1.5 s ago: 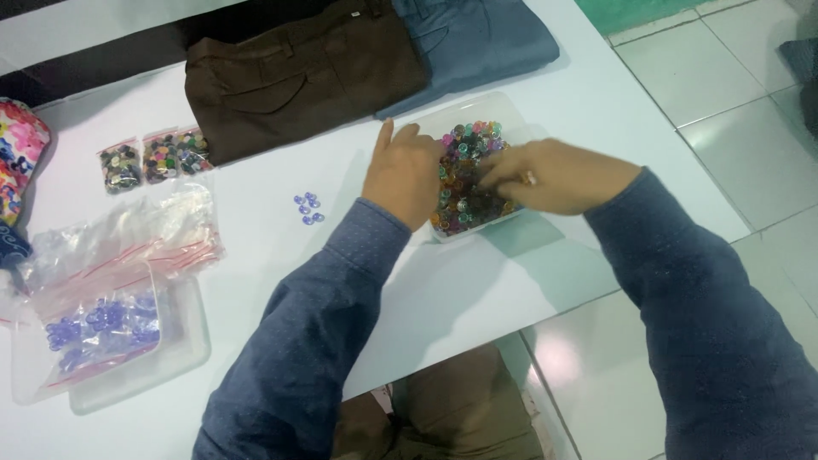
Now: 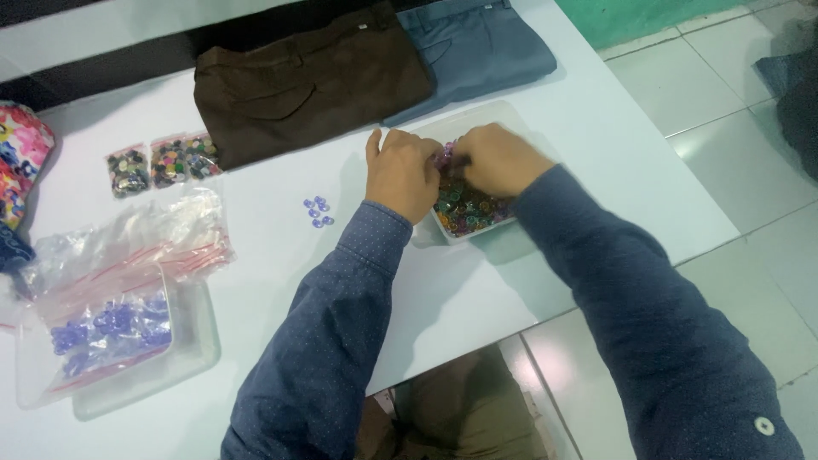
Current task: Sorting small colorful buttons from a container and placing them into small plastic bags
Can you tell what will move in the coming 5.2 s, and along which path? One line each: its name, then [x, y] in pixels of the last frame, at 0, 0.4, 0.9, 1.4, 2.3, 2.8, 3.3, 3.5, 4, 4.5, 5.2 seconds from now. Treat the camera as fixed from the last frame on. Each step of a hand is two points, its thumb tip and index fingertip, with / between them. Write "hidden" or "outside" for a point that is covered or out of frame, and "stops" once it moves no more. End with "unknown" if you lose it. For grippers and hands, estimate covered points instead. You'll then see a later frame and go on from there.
small translucent purple button: hidden hidden hidden [458, 144] [394, 161] [321, 226] [314, 230] [319, 228] stops
left hand: [427, 166]/[438, 157] [458, 161]/[464, 141] [449, 168]/[457, 153] [446, 166]/[453, 153] [383, 178]/[382, 151] [309, 238]/[311, 234] [311, 239]/[308, 226] [310, 241]/[312, 228] [366, 224]/[367, 198] [456, 211]/[457, 203] [430, 181]/[439, 169]
right hand: [468, 165]/[457, 161] [472, 149]/[464, 118] [505, 159]/[501, 155] [472, 154]/[463, 149] [396, 164]/[384, 154] [324, 231]/[321, 223] [323, 232]/[322, 220] [323, 232]/[322, 224] [369, 207]/[370, 202] [520, 175]/[502, 159] [482, 152]/[481, 153]

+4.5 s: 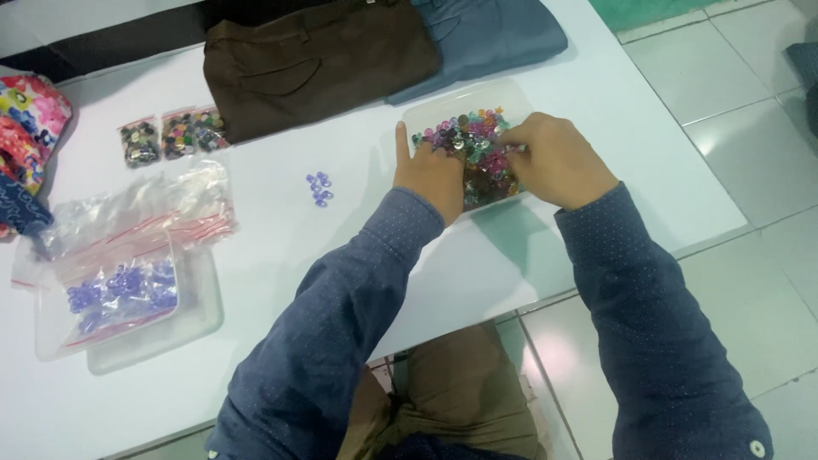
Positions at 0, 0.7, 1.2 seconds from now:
left hand: [448, 189]/[451, 181] [425, 159]/[434, 147] [425, 161]/[438, 147]
right hand: [513, 154]/[496, 137] [477, 130]/[477, 132] [449, 112]/[449, 118]

